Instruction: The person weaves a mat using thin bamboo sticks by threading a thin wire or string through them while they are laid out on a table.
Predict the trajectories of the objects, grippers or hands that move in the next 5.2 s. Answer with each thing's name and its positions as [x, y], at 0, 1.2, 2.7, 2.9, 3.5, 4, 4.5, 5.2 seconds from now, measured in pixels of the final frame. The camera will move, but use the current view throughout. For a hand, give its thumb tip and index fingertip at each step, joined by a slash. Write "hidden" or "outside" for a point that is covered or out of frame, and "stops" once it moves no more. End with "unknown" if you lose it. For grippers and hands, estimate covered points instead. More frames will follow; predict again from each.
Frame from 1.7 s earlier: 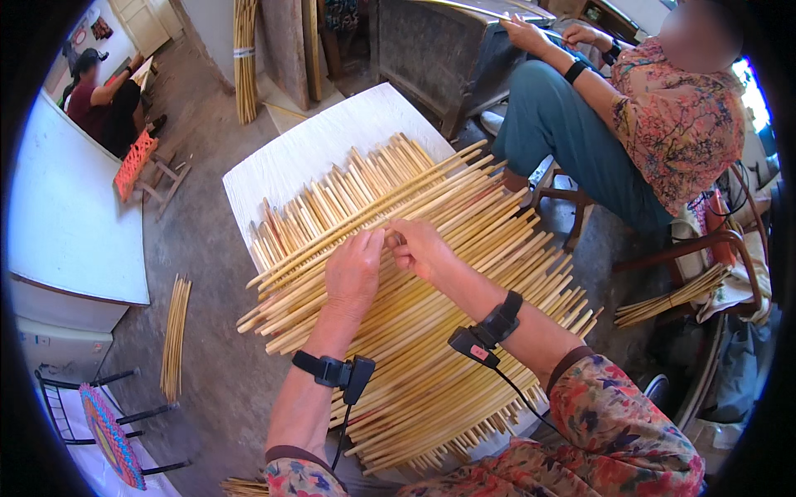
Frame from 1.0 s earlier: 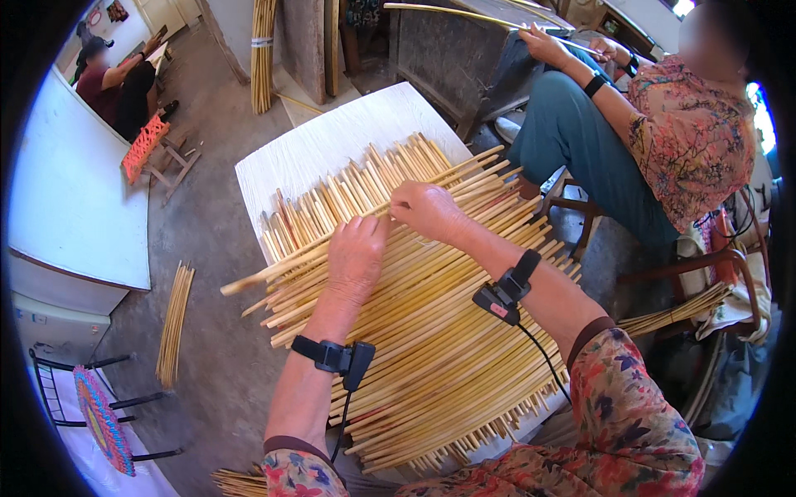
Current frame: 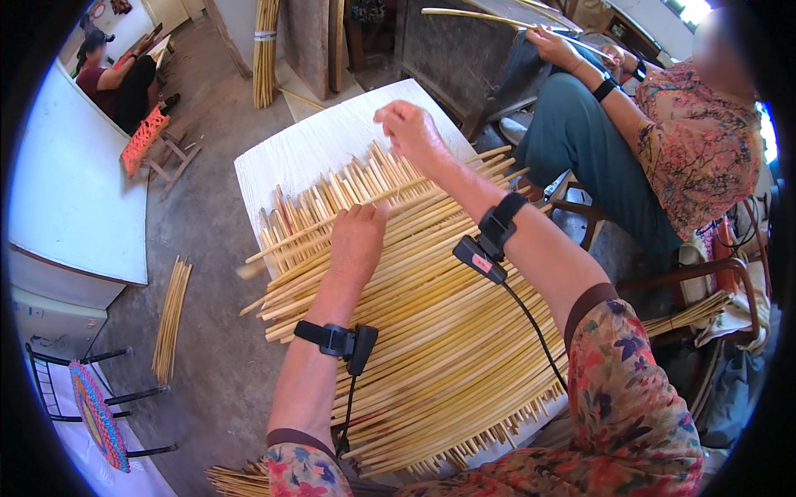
needle with white string: [376, 118] [392, 106] [397, 123] [401, 114] [416, 181] [363, 92] [356, 104] [436, 238]
left hand: [375, 228]/[382, 211] [387, 239]/[392, 222] [422, 273]/[407, 233] [415, 267]/[401, 227] [379, 231]/[383, 219] [390, 238]/[394, 225] [394, 244]/[396, 228] [379, 228]/[375, 218]
right hand: [378, 114]/[377, 121] [392, 106]/[390, 114] [398, 127]/[394, 133] [405, 122]/[399, 129] [420, 174]/[414, 181] [365, 98]/[363, 106] [355, 107]/[355, 114] [442, 237]/[444, 234]

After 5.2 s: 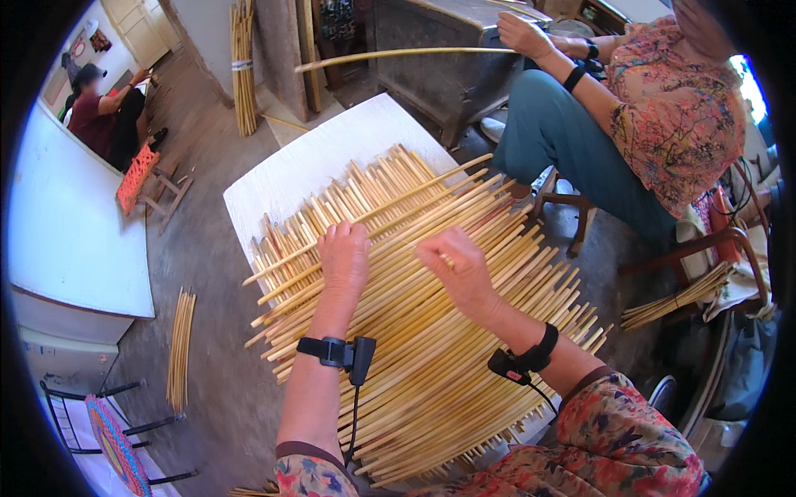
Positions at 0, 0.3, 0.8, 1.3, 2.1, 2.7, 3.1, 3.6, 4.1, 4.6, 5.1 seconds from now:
needle with white string: [417, 250] [410, 259] [417, 255] [407, 234] [377, 294] [382, 300] [365, 297] [357, 295] [352, 296] [363, 300] [366, 299]
thin bamboo stick: [369, 215] [369, 215] [369, 215] [369, 215] [371, 295] [363, 294] [353, 286] [355, 280] [351, 279] [355, 281] [362, 283]
left hand: [367, 245]/[362, 235] [368, 245]/[362, 238] [359, 249]/[360, 241] [361, 252]/[362, 244] [374, 311]/[372, 304] [363, 307]/[357, 301] [349, 297]/[346, 293] [350, 293]/[353, 292] [347, 294]/[353, 295] [352, 299]/[348, 294] [357, 299]/[350, 293]
right hand: [422, 248]/[424, 245] [411, 268]/[413, 261] [422, 253]/[422, 254] [409, 237]/[405, 236] [384, 290]/[379, 288] [394, 312]/[389, 308] [378, 305]/[369, 298] [374, 302]/[360, 291] [373, 305]/[357, 293] [375, 304]/[366, 301] [378, 302]/[370, 300]

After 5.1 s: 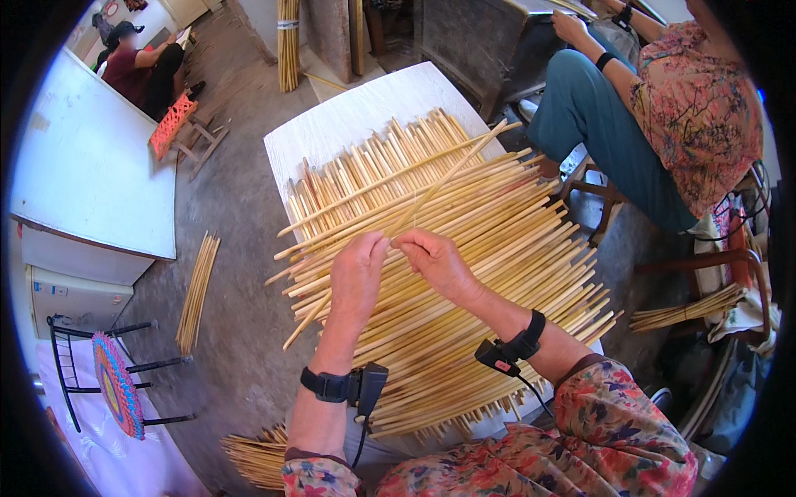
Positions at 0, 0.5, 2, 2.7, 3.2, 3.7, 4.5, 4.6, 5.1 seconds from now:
needle with white string: [392, 244] [404, 246] [406, 240] [394, 227] [407, 228] [404, 209] [407, 164] [407, 147] [383, 89]
thin bamboo stick: [388, 235] [384, 235] [397, 237] [400, 238] [402, 232] [395, 206] [398, 198] stops
left hand: [383, 243]/[377, 237] [383, 242]/[379, 241] [395, 244]/[388, 237] [397, 247]/[394, 241] [399, 248]/[397, 249] [401, 225]/[397, 225] [401, 216]/[401, 213] [399, 214]/[399, 211] [394, 203]/[394, 198]
right hand: [402, 247]/[395, 246] [417, 255]/[414, 243] [419, 249]/[409, 251] [409, 236]/[411, 248] [412, 222]/[414, 241] [408, 208]/[414, 206] [408, 140]/[404, 152] [408, 135]/[406, 145] [384, 87]/[384, 96]

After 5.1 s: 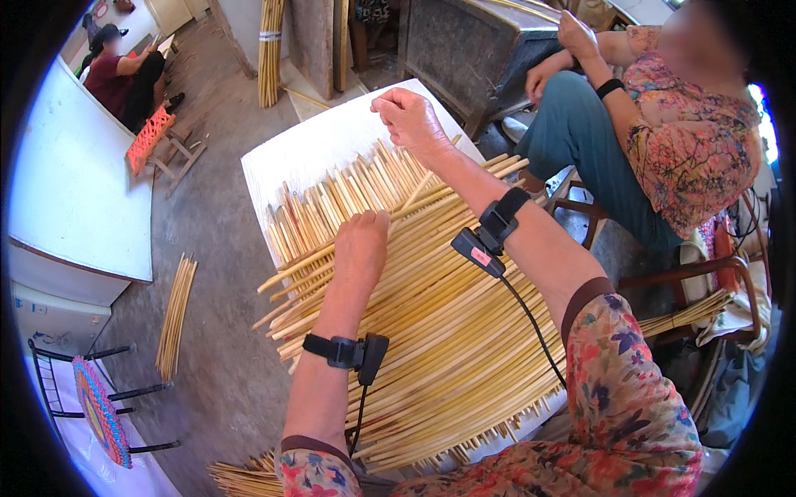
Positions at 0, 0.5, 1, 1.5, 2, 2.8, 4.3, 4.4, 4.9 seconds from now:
needle with white string: [372, 108] [375, 119] [391, 126] [392, 123] [436, 193] [410, 201] [414, 206] stops
left hand: [380, 230]/[380, 226] [383, 234]/[381, 227] [377, 240]/[376, 219] [416, 254]/[396, 221] [385, 220]/[384, 209] [374, 222]/[373, 221] [382, 220]/[383, 215] stops
right hand: [373, 107]/[372, 116] [377, 115]/[375, 122] [390, 125]/[388, 131] [392, 123]/[388, 129] [437, 197]/[432, 202] [408, 216]/[413, 214] [408, 224]/[413, 221] stops

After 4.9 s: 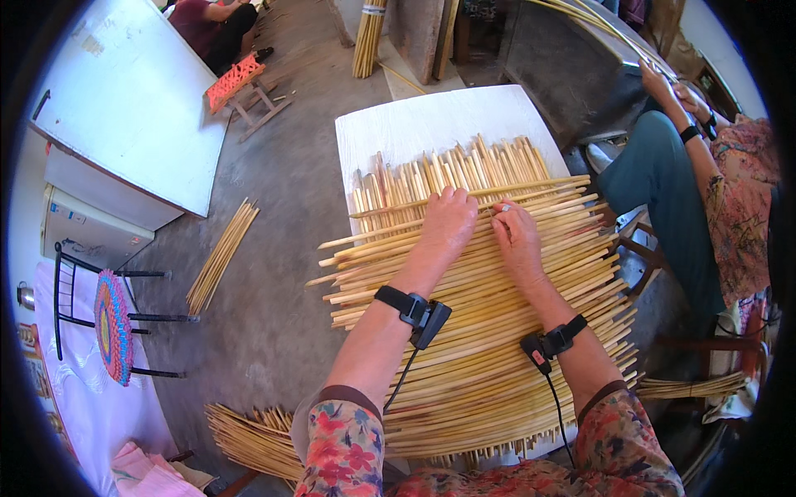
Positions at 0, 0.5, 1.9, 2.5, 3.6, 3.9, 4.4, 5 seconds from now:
needle with white string: [500, 207] [501, 207] [502, 229] [491, 221] [472, 254] [450, 253] [452, 266] [472, 260]
thin bamboo stick: [464, 199] [470, 195] [437, 185] [245, 212] [378, 236] [427, 254] [433, 272] [454, 263]
left hand: [466, 214]/[467, 210] [462, 215]/[463, 210] [417, 197]/[419, 189] [249, 220]/[253, 205] [352, 238]/[356, 237] [414, 256]/[415, 255] [440, 268]/[442, 268] [464, 277]/[462, 269]
right hand: [496, 223]/[499, 218] [492, 223]/[497, 220] [499, 235]/[502, 230] [496, 234]/[500, 230] [475, 264]/[478, 257] [455, 267]/[454, 255] [462, 278]/[456, 259] [489, 274]/[486, 267]

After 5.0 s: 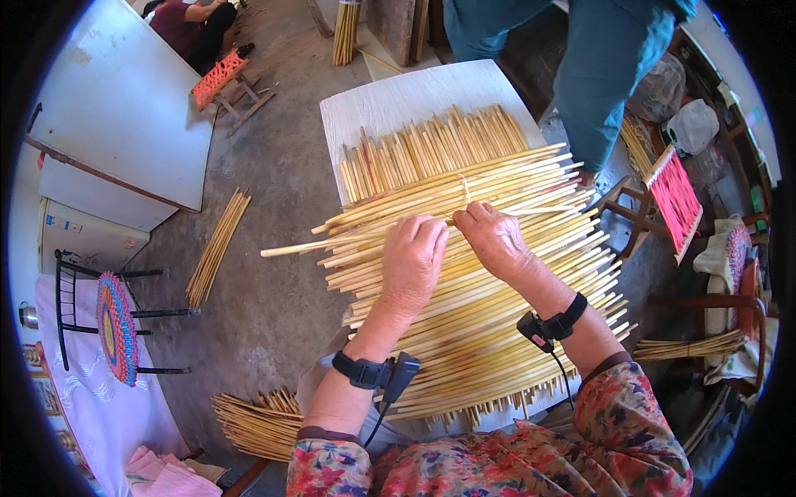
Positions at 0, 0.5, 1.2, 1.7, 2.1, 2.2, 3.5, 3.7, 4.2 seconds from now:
needle with white string: [453, 220] [445, 225] [453, 223] [452, 238] [454, 237] [454, 237] [450, 237] [447, 237] [454, 178]
thin bamboo stick: [435, 222] [432, 229] [423, 217] [436, 179] [430, 181] [429, 181] [439, 175] stops
left hand: [445, 234]/[443, 226] [439, 238]/[436, 232] [414, 228]/[413, 222] [439, 182]/[437, 180] [436, 188]/[439, 182] [436, 187]/[439, 182] [437, 184]/[436, 180] [434, 179]/[432, 178] [437, 179]/[434, 172]
right hand: [470, 232]/[466, 226] [464, 239]/[459, 232] [460, 241]/[464, 228] [459, 249]/[461, 242] [464, 247]/[465, 241] [464, 246]/[465, 241] [456, 249]/[458, 242] [456, 248]/[458, 241] [463, 193]/[462, 183]

